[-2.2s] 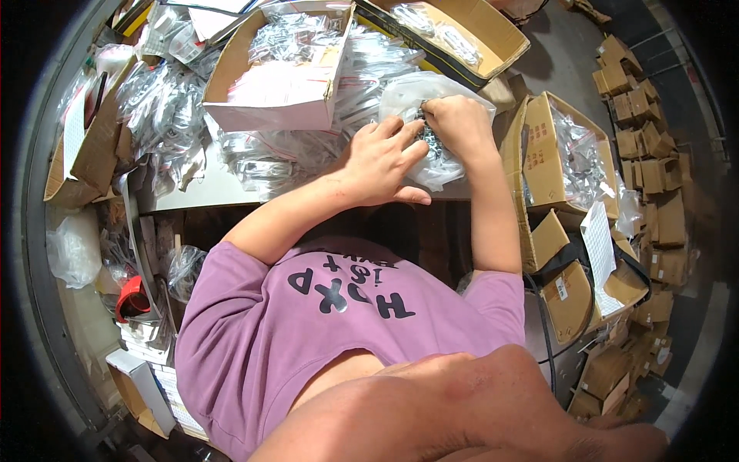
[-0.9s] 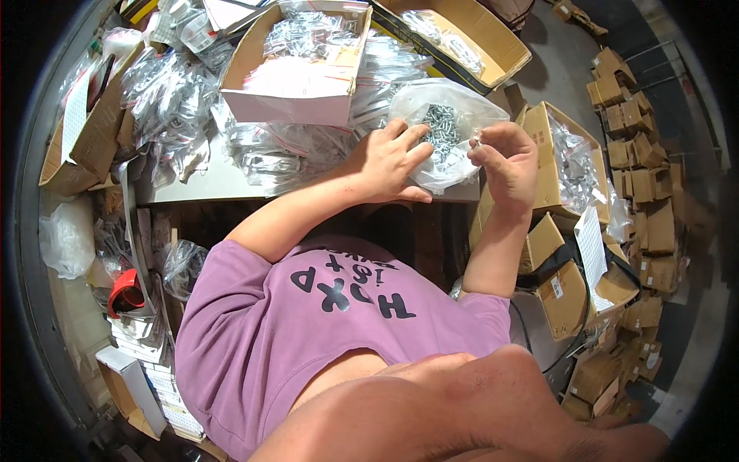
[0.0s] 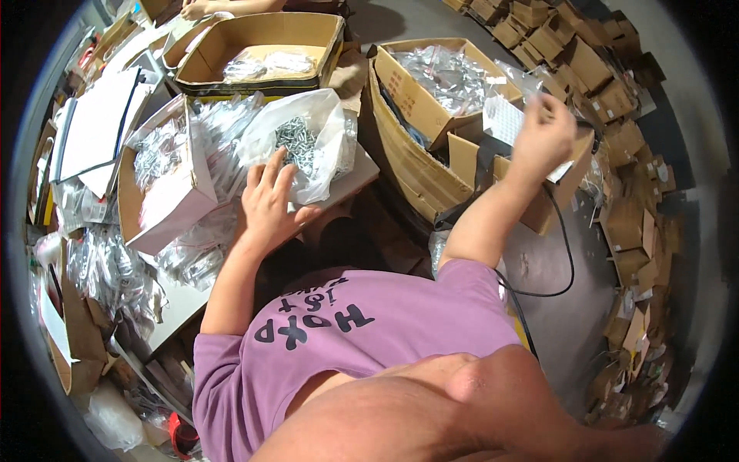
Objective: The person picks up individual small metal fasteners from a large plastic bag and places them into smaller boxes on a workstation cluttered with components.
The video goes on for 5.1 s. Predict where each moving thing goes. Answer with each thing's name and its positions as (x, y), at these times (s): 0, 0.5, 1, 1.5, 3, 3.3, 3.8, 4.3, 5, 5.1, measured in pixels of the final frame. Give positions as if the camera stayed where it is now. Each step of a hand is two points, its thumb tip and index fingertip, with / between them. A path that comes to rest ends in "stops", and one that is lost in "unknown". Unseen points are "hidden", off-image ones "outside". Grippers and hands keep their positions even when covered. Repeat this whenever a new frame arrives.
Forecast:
small clear zip bag: hidden hidden hidden hidden (291, 197) (292, 190) (303, 145) (308, 146) (292, 170) (292, 171)
left hand: (310, 210)/(294, 170) (154, 150)/(161, 136) (182, 188)/(181, 165) (168, 182)/(155, 179) (293, 200)/(286, 208) (292, 196)/(292, 190) (292, 165)/(294, 161) (323, 158)/(306, 156) (317, 171)/(299, 177) (316, 174)/(298, 179)
right hand: (528, 98)/(536, 98) (340, 121)/(344, 110) (325, 129)/(329, 120) (317, 125)/(322, 118) (308, 153)/(301, 145) (308, 145)/(302, 137) (308, 134)/(307, 132) (311, 133)/(303, 129) (316, 156)/(302, 143) (317, 154)/(306, 144)

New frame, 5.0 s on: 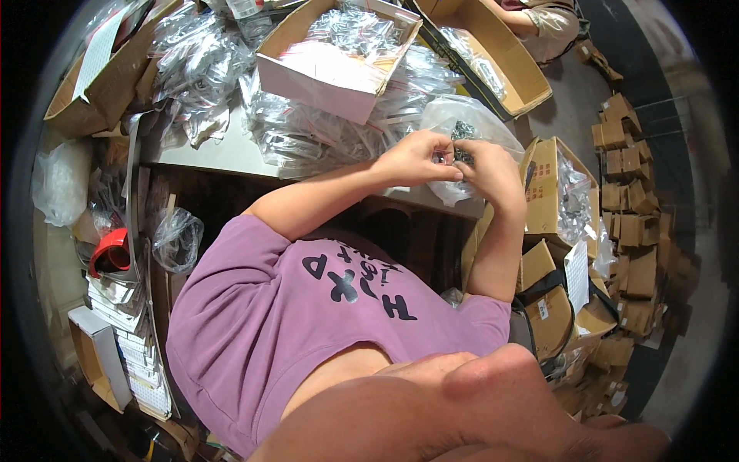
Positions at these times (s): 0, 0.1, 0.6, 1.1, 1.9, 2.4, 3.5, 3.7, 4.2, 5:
small clear zip bag: (443, 158) (442, 159) (443, 159) (463, 156) (458, 156) (464, 167) (219, 93) hidden hidden hidden
left hand: (460, 179)/(441, 168) (457, 179)/(438, 168) (457, 180)/(438, 169) (466, 179)/(452, 166) (465, 192)/(463, 173) (462, 166)/(459, 161) (225, 81)/(224, 71) (223, 163)/(211, 143) (209, 120)/(203, 135) (295, 64)/(305, 48)
right hand: (461, 165)/(459, 147) (461, 164)/(459, 149) (470, 158)/(466, 147) (477, 147)/(477, 139) (464, 168)/(466, 158) (467, 173)/(473, 168) (465, 154)/(467, 151) (466, 156)/(468, 154) (465, 158)/(467, 155) (457, 160)/(461, 157)

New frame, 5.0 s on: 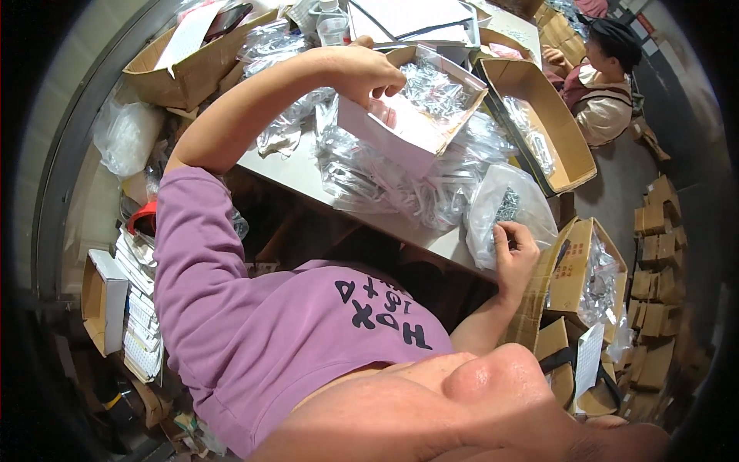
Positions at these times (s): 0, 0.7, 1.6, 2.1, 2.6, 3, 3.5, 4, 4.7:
small clear zip bag: hidden (413, 54) (500, 233) (504, 215) (514, 215) (511, 216) (501, 210) (491, 203) (494, 211)
left hand: (371, 108)/(382, 96) (409, 55)/(405, 51) (499, 239)/(493, 233) (507, 233)/(498, 220) (518, 236)/(522, 224) (519, 239)/(529, 225) (514, 230)/(507, 226) (508, 218)/(497, 216) (505, 235)/(496, 225)
right hand: (497, 228)/(501, 225) (500, 222)/(505, 217) (495, 223)/(500, 217) (525, 210)/(527, 204) (523, 212)/(525, 203) (526, 214)/(527, 204) (509, 223)/(510, 213) (503, 228)/(505, 218) (520, 220)/(522, 214)

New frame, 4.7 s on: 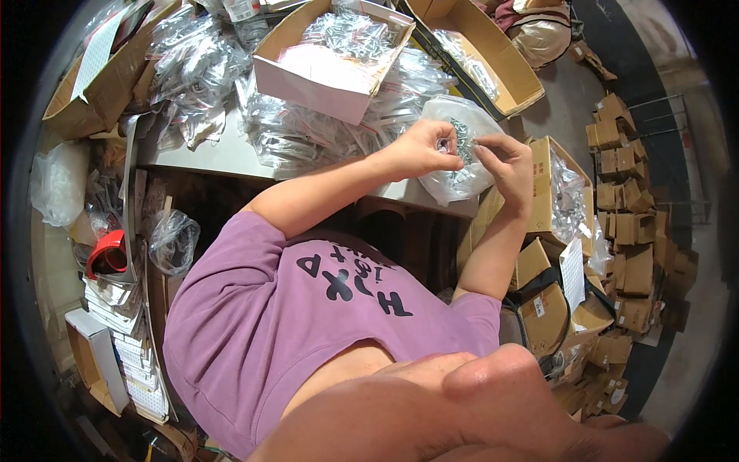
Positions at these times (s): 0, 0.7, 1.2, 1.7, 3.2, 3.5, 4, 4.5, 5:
small clear zip bag: hidden hidden hidden hidden hidden hidden hidden (421, 33) (471, 154)
left hand: (461, 166)/(449, 157) (471, 152)/(454, 149) (448, 99)/(448, 143) (452, 105)/(465, 145) (385, 46)/(385, 38) (365, 84)/(367, 73) (368, 66)/(370, 63) (413, 35)/(406, 33) (464, 161)/(463, 153)
right hand: (474, 149)/(474, 142) (472, 147)/(472, 135) (462, 165)/(457, 151) (465, 141)/(467, 125) (456, 162)/(457, 144) (456, 165)/(456, 147) (457, 163)/(454, 148) (450, 158)/(452, 153) (478, 147)/(477, 138)

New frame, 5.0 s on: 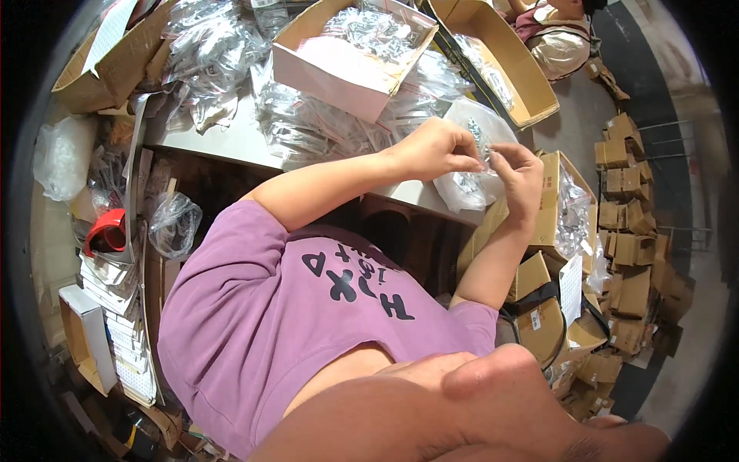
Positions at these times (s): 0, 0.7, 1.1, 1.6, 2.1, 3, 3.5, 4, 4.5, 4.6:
small clear zip bag: (483, 162) (475, 157) (472, 159) (471, 161) (464, 162) (470, 159) (486, 157) (488, 159) (485, 126) (475, 89)
left hand: (476, 168)/(475, 160) (476, 171)/(469, 153) (475, 172)/(469, 154) (473, 175)/(472, 156) (468, 174)/(471, 158) (469, 175)/(468, 155) (482, 164)/(485, 154) (478, 155)/(476, 145) (473, 124)/(472, 116) (472, 73)/(467, 65)
right hand: (491, 155)/(490, 146) (485, 156)/(489, 146) (484, 163)/(486, 153) (483, 159)/(483, 143) (477, 161)/(477, 153) (480, 160)/(481, 146) (489, 165)/(494, 158) (484, 156)/(491, 153) (477, 140)/(482, 138) (484, 136)/(487, 134)

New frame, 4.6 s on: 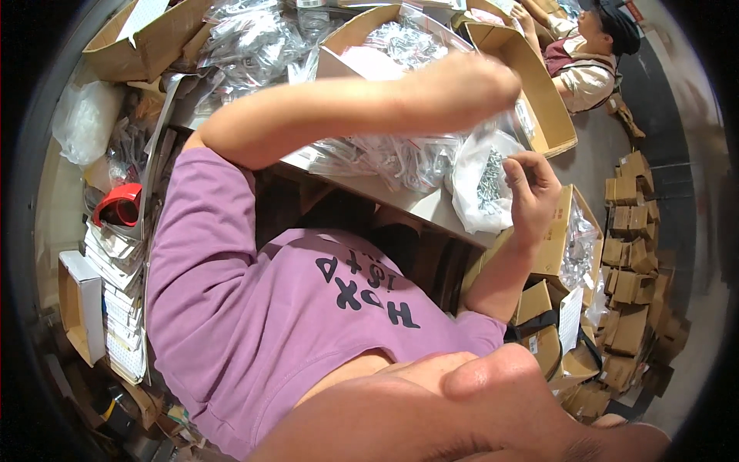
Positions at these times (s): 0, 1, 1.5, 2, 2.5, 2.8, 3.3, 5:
left hand: (502, 102)/(498, 94) (418, 89)/(414, 85) (403, 63)/(404, 52) (387, 41)/(394, 40) (483, 180)/(489, 171) (478, 188)/(480, 179) (477, 180)/(486, 172) (496, 192)/(497, 179)
right hand: (505, 163)/(508, 161) (482, 197)/(486, 179) (481, 196)/(486, 179) (480, 195)/(483, 181) (480, 189)/(481, 180) (475, 192)/(473, 178) (495, 184)/(494, 174) (521, 190)/(525, 177)

